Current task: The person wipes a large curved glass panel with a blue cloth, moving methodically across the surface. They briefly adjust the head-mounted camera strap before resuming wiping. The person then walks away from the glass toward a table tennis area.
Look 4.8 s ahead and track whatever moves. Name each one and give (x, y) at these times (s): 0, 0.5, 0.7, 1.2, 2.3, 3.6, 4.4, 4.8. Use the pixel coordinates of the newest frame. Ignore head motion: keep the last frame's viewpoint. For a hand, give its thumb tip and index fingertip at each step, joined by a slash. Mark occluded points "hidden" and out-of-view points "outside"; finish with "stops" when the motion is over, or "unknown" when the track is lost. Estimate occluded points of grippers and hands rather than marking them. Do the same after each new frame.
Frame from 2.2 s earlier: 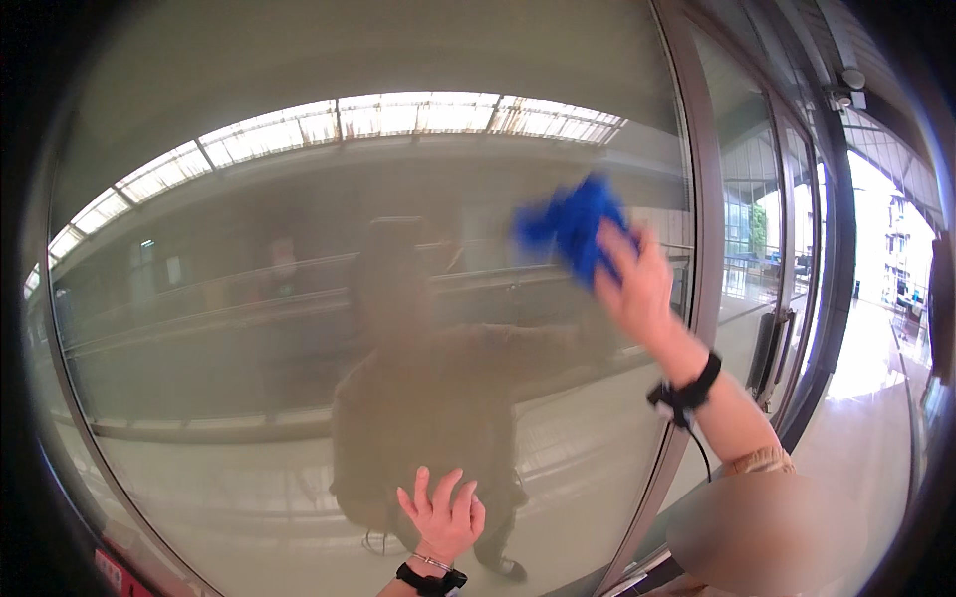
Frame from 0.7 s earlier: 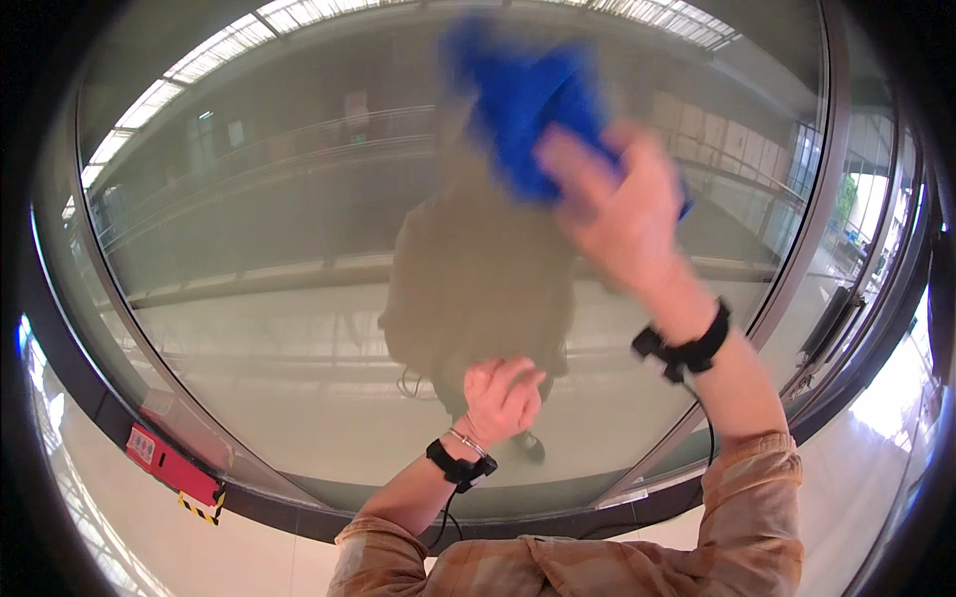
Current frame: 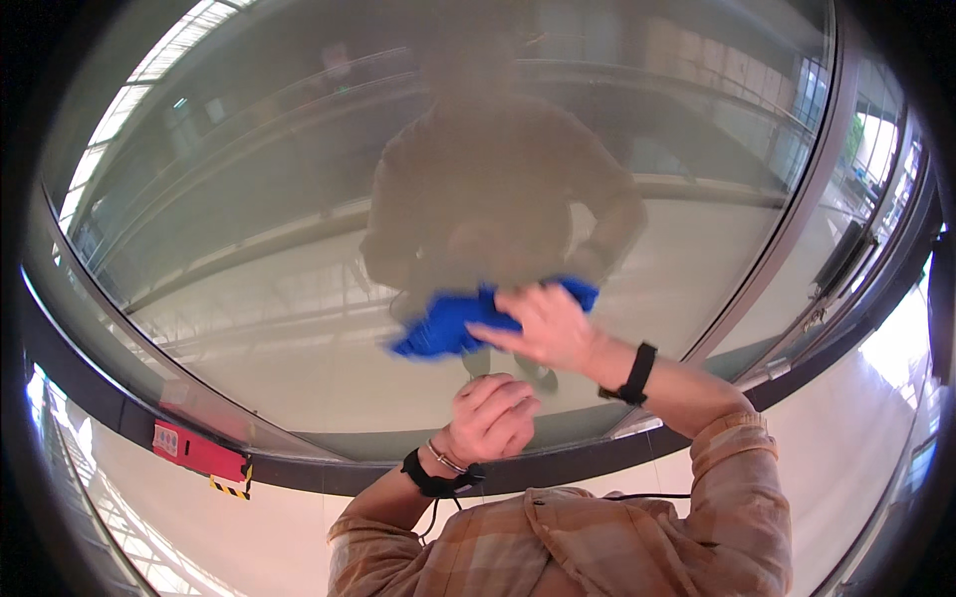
blue cleaning cloth: (471, 319) (643, 245) (747, 264) (728, 442) hidden outside outside (646, 577)
left hand: (520, 409)/(530, 400) (602, 479)/(615, 455) (617, 533)/(625, 528) (623, 538)/(622, 539) (627, 548)/(642, 557) (629, 544)/(620, 545) (611, 532)/(613, 529) (604, 527)/(605, 525)
right hand: (507, 336)/(487, 327) (670, 290)/(671, 259) (775, 275)/(765, 254) (750, 422)/(744, 421) outside outside (628, 588)/(631, 592) (655, 543)/(655, 559)

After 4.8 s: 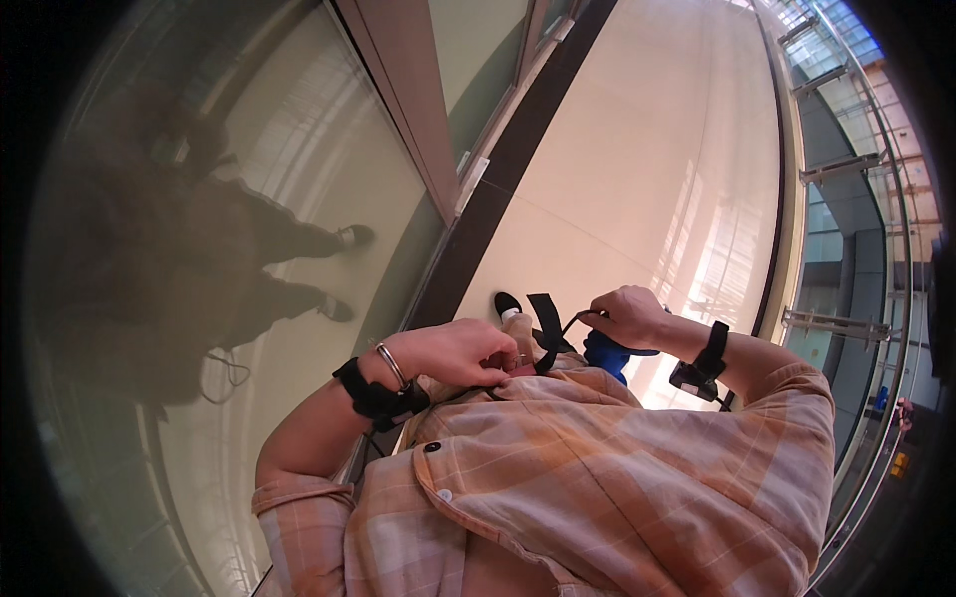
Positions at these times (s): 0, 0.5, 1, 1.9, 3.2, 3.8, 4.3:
blue cleaning cloth: (608, 352) (648, 382) (648, 382) hidden (533, 121) hidden hidden
left hand: (504, 378)/(505, 369) (481, 393)/(494, 384) (493, 358)/(495, 355) (467, 322)/(467, 320) (319, 307)/(312, 277) (147, 253)/(87, 239) (158, 242)/(84, 241)
right hand: (580, 319)/(598, 323) (597, 374)/(609, 371) (604, 380)/(612, 375) (604, 351)/(612, 354) (532, 89)/(529, 107) unknown

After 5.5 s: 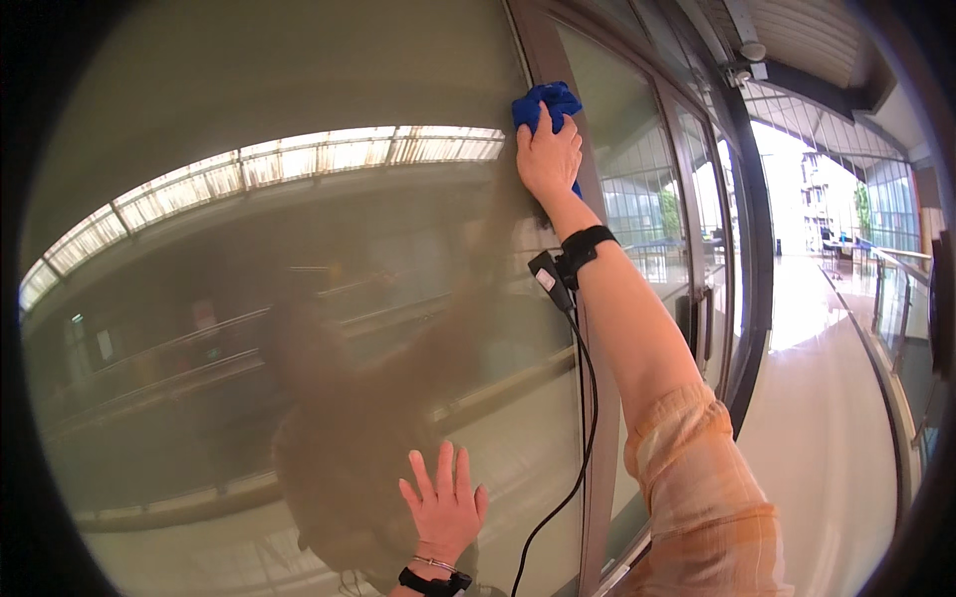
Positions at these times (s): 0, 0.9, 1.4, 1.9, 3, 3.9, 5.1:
blue cleaning cloth: (545, 113) (488, 385) (541, 340) (539, 435) (555, 573) (586, 459) (415, 148)
left hand: (475, 489)/(456, 453) (473, 491)/(444, 456) (468, 492)/(434, 456) (463, 491)/(433, 456) (450, 484)/(427, 452) (442, 486)/(431, 454) (460, 486)/(455, 454)
right hand: (513, 127)/(532, 101) (511, 418)/(495, 402) (531, 388)/(531, 360) (539, 462)/(540, 438) (555, 570)/(568, 559) (567, 474)/(586, 455) (420, 193)/(404, 162)

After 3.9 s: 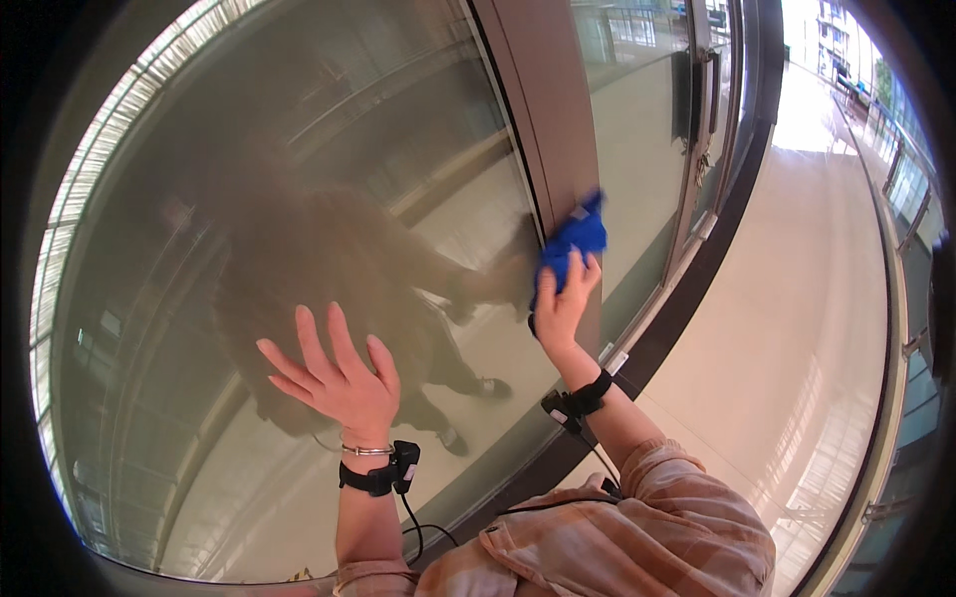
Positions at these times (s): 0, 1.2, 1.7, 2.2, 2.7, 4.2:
blue cleaning cloth: (571, 251) hidden hidden hidden hidden (339, 285)
left hand: (363, 335)/(329, 302) (392, 322)/(368, 286) (398, 320)/(378, 282) (397, 321)/(378, 284) (388, 326)/(369, 289) (348, 465)/(332, 447)

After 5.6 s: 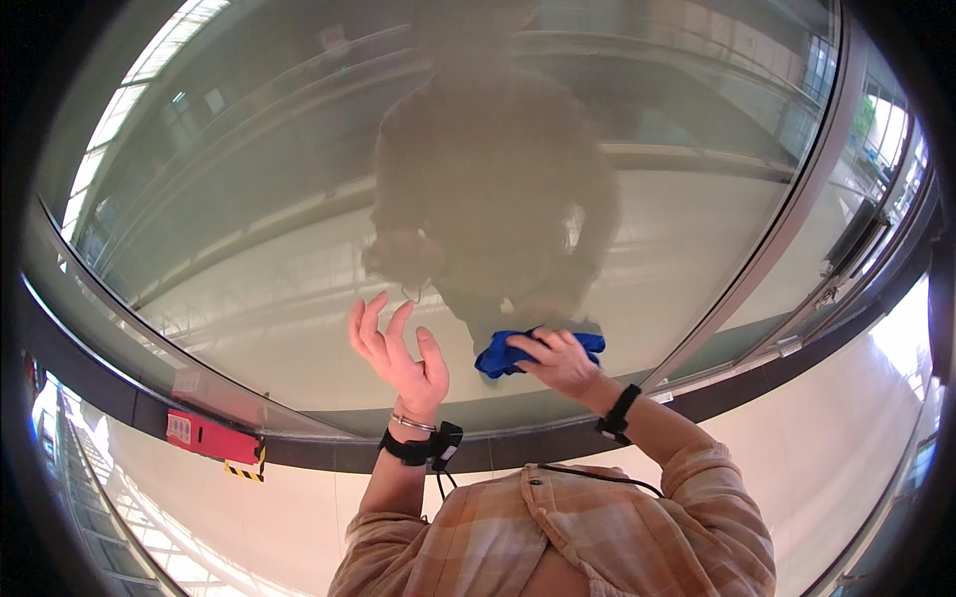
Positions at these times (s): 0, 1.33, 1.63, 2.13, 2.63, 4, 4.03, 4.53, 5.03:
blue cleaning cloth: (523, 351) (650, 334) (687, 292) (686, 344) (696, 320) (741, 212) (733, 205) (700, 207) (676, 236)
left hand: (419, 328)/(407, 303) (562, 313)/(573, 297) (607, 313)/(620, 301) (677, 289)/(690, 269) (660, 272)/(675, 252) (647, 283)/(643, 264) (647, 283)/(641, 262) (656, 286)/(651, 262) (670, 329)/(671, 308)
right hand: (527, 364)/(518, 355) (633, 342)/(654, 333) (667, 315)/(694, 298) (696, 326)/(706, 325) (679, 327)/(698, 325) (739, 254)/(751, 225) (737, 255)/(744, 228) (718, 261)/(721, 235) (710, 251)/(697, 238)

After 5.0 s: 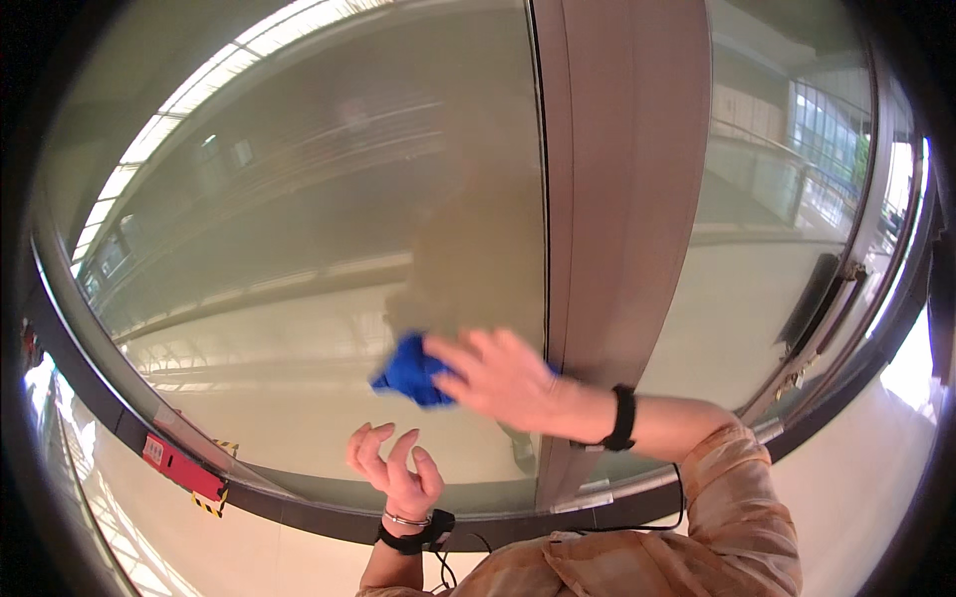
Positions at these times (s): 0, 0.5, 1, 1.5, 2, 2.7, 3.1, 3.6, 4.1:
blue cleaning cloth: (421, 372) (500, 317) outside outside (830, 66) (863, 176) (731, 184) (764, 129) (820, 121)
left hand: (416, 448)/(413, 431) (543, 412)/(559, 397) (614, 274)/(615, 225) (629, 266)/(634, 216) (612, 261)/(613, 213) (679, 261)/(683, 208) (656, 260)/(660, 209) (656, 261)/(662, 209) (676, 263)/(664, 206)
right hand: (473, 383)/(451, 372) (545, 311)/(528, 300) (633, 8)/outside outside (822, 57)/(835, 55) (850, 148)/(862, 143) (763, 196)/(758, 173) (769, 181)/(776, 152) (796, 150)/(813, 130)

